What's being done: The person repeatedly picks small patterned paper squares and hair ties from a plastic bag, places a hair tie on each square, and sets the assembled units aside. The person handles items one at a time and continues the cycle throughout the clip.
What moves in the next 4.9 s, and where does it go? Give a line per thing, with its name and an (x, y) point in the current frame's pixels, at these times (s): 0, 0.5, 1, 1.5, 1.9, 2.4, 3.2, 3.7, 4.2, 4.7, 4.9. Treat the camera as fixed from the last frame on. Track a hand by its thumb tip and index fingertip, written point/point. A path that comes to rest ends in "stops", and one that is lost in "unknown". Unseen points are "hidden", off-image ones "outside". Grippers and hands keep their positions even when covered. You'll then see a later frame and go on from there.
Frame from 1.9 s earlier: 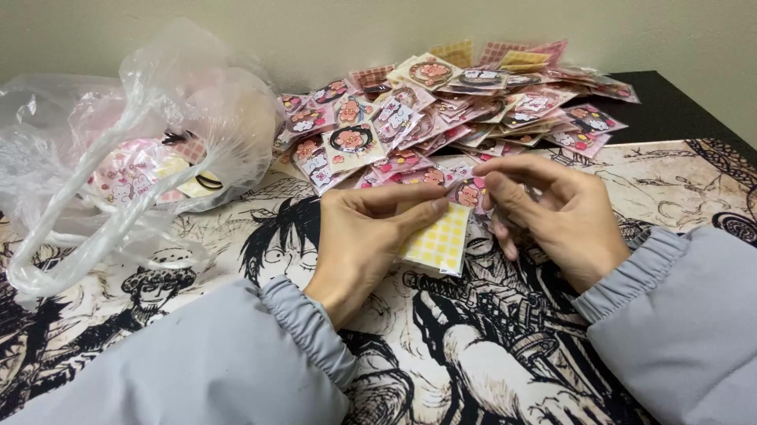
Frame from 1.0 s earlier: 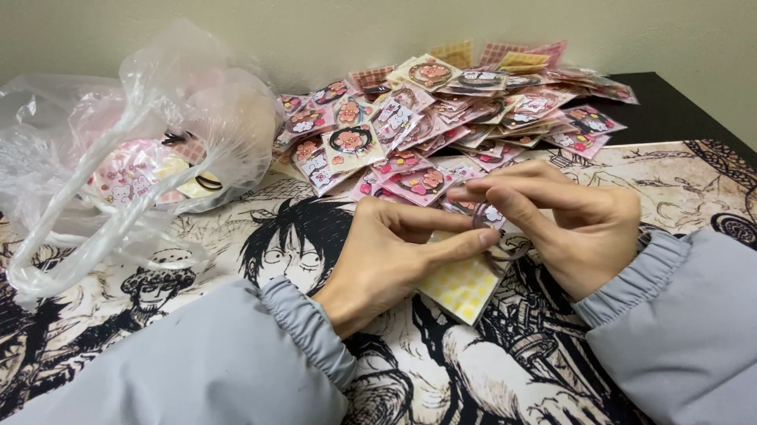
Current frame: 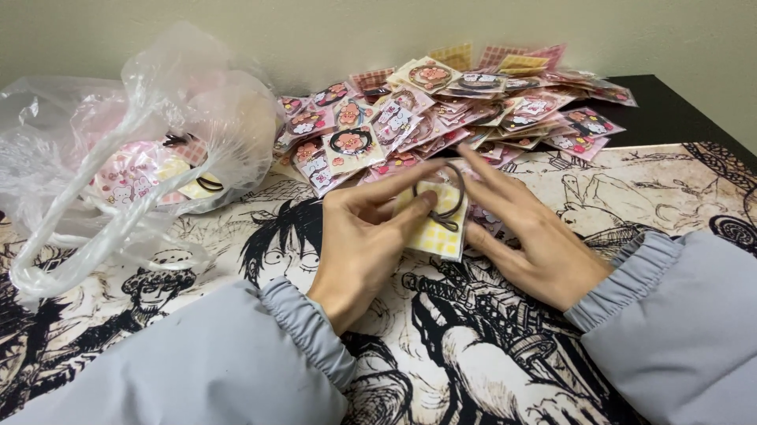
yellow gingham packet: (433, 224) (431, 218) (432, 191) (357, 70) outside hidden hidden hidden hidden hidden (206, 136)
dark brown knotted hair tie: (440, 196) (436, 193) (424, 165) (354, 39) (0, 144) hidden hidden hidden hidden hidden hidden
pink gingham cartoon packet: hidden hidden hidden hidden hidden hidden (503, 206) (460, 248) (465, 240) (497, 213) (492, 221)
dark brown double-loop hair tie: hidden hidden hidden hidden hidden hidden (475, 219) (448, 239) (453, 230) hidden hidden
left hand: (436, 209)/(434, 164) (433, 192)/(435, 175) (434, 199)/(416, 149) (375, 125)/(329, 14) (14, 71)/(35, 158) (221, 128)/(224, 126) (218, 154)/(193, 149) (162, 159)/(175, 165) (206, 148)/(176, 154) (184, 18)/outside (499, 207)/(475, 114)
right hand: (464, 232)/(453, 164) (457, 245)/(440, 195) (456, 243)/(435, 198) (467, 258)/(447, 202) (497, 242)/(480, 214) (469, 246)/(456, 200) (463, 245)/(467, 175) (455, 274)/(442, 186) (459, 263)/(448, 194) (516, 181)/(503, 176) (513, 187)/(502, 174)

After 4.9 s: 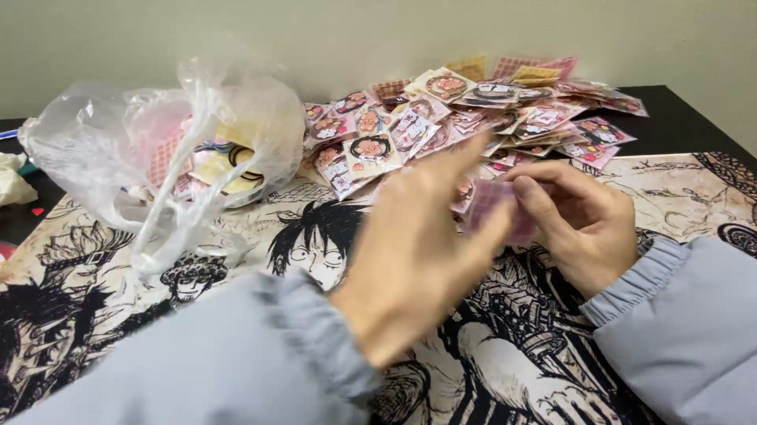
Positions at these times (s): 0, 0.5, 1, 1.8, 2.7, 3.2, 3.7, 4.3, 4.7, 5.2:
pink gingham cartoon packet: (499, 213) (467, 192) (473, 200) (478, 196) (477, 196) (476, 198) (475, 198) (468, 196) stops
left hand: (506, 204)/(485, 119) (470, 218)/(428, 146) (481, 214)/(479, 200) (496, 226)/(489, 195) (495, 216)/(490, 195) (495, 217)/(491, 194) (492, 215)/(490, 198) (478, 218)/(479, 192) (478, 213)/(476, 188) (482, 216)/(485, 194)
right hand: (520, 188)/(510, 176) (492, 210)/(493, 155) (498, 203)/(512, 146) (491, 214)/(488, 180) (491, 216)/(482, 181) stops

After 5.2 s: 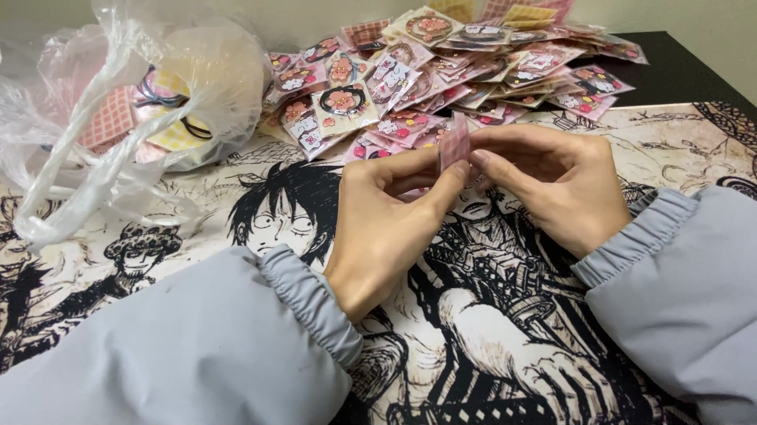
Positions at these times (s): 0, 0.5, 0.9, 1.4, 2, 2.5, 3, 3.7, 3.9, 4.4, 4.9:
pink gingham cartoon packet: (453, 148) (452, 158) (448, 158) (450, 140) (452, 142) (443, 142) (456, 155) (439, 241) (442, 245) (435, 211) (448, 202)
dark brown double-loop hair tie: hidden hidden hidden (509, 136) (501, 159) (533, 159) (521, 187) hidden hidden hidden (527, 205)
left hand: (470, 168)/(473, 143) (466, 158)/(471, 141) (449, 153)/(461, 140) (439, 148)/(429, 140) (435, 155)/(421, 146) (429, 142)/(421, 139) (444, 154)/(412, 118) (449, 144)/(449, 136) (472, 172)/(471, 154) (460, 151)/(456, 141) (456, 154)/(447, 117)
right hand: (479, 163)/(469, 134) (478, 155)/(471, 136) (488, 147)/(477, 133) (517, 134)/(521, 117) (494, 146)/(470, 150) (538, 104)/(536, 119) (476, 154)/(474, 186) (453, 237)/(480, 259) (449, 232)/(480, 255) (463, 205)/(463, 232) (472, 161)/(486, 213)

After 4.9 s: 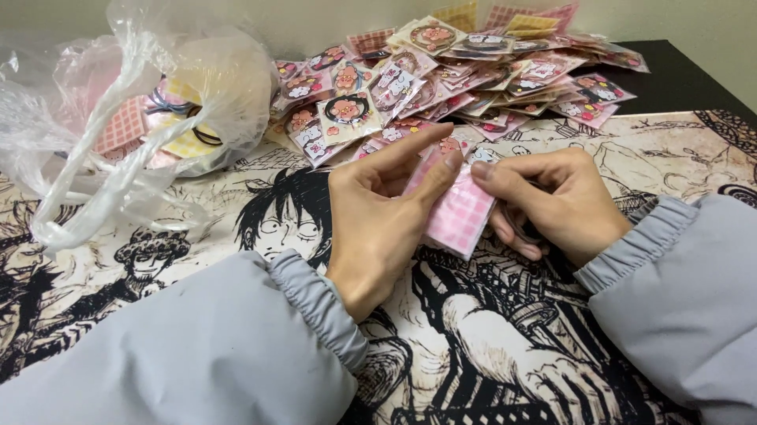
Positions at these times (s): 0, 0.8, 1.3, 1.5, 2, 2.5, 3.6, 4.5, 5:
pink gingham cartoon packet: (452, 209) (459, 206) (462, 204) (463, 205) (456, 207) (461, 209) (438, 183) (479, 231) (454, 195)
dark brown double-loop hair tie: (529, 213) (533, 208) (533, 208) (534, 208) (528, 210) (528, 209) (533, 161) (493, 185) (464, 176)
left hand: (459, 162)/(451, 126) (443, 169)/(453, 135) (445, 169)/(449, 139) (443, 168)/(450, 141) (424, 171)/(449, 144) (469, 175)/(465, 140) (433, 155)/(429, 138) (495, 187)/(495, 180) (448, 162)/(445, 127)
right hand: (475, 169)/(489, 220) (478, 157)/(493, 214) (481, 155)/(494, 210) (480, 156)/(488, 207) (478, 158)/(492, 216) (479, 163)/(484, 210) (508, 141)/(492, 123) (495, 153)/(478, 134) (482, 174)/(477, 134)

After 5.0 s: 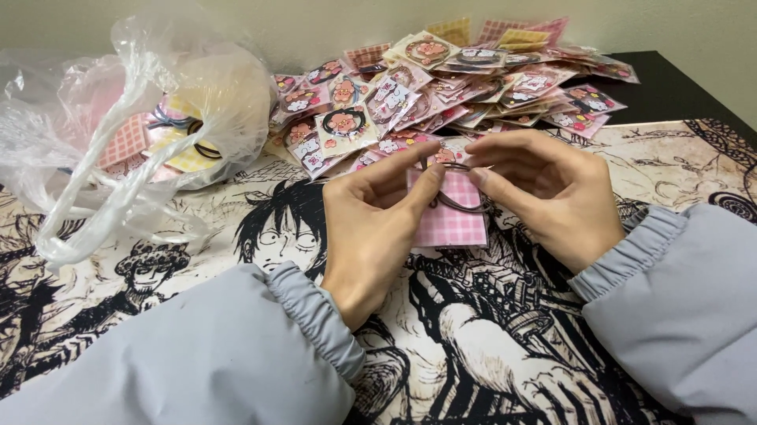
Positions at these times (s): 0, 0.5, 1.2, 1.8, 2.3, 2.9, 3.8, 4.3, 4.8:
pink gingham cartoon packet: (448, 207) (456, 203) (453, 197) (453, 196) (387, 69) (117, 93) (161, 117) (138, 116) hidden
dark brown double-loop hair tie: (458, 188) (453, 188) (450, 194) (448, 192) (388, 77) hidden hidden hidden hidden
pink gingham cartoon packet: (453, 156) (453, 156) (453, 156) (453, 156) (453, 156) (453, 156) (453, 156) (455, 175) (453, 172)
left hand: (441, 175)/(439, 141) (438, 181)/(435, 136) (435, 177)/(423, 140) (437, 176)/(426, 143) (394, 29)/outside (104, 95)/(123, 77) (243, 148)/(241, 135) (208, 125)/(203, 105) (176, 130)/(167, 116)
right hand: (475, 185)/(470, 147) (479, 179)/(477, 138) (475, 187)/(470, 140) (474, 184)/(471, 139) (513, 141)/(487, 134) (500, 162)/(479, 161) (452, 227)/(437, 172) (463, 218)/(460, 165) (461, 215)/(465, 159)

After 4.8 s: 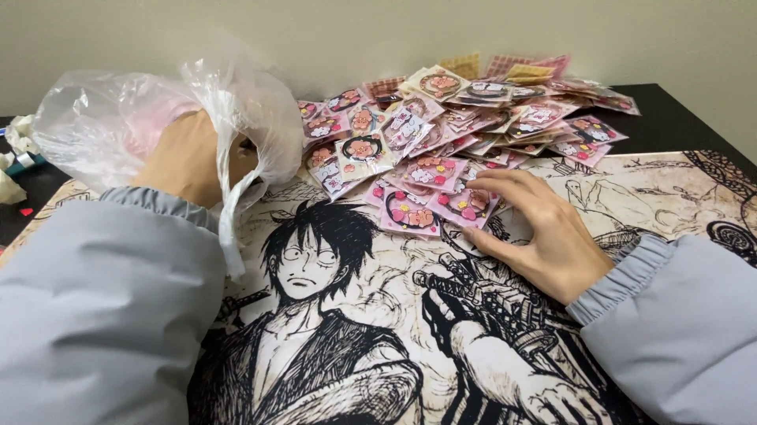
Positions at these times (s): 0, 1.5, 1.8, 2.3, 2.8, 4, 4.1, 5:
pink gingham cartoon packet: (464, 202) (464, 214) (464, 218) (465, 217) (468, 217) (474, 225) (474, 225) (483, 231)
left hand: (208, 152)/(200, 138) (479, 209)/(477, 184) (474, 214)/(459, 183) (467, 209)/(456, 182) (467, 221)/(457, 172) (472, 220)/(464, 185) (476, 220)/(466, 184) (470, 216)/(471, 194)
right hand: (469, 236)/(472, 185) (486, 213)/(476, 180) (491, 213)/(483, 194) (488, 211)/(480, 196) (490, 210)/(486, 193) (492, 209)/(489, 192) (492, 210)/(489, 192) (496, 201)/(495, 190)

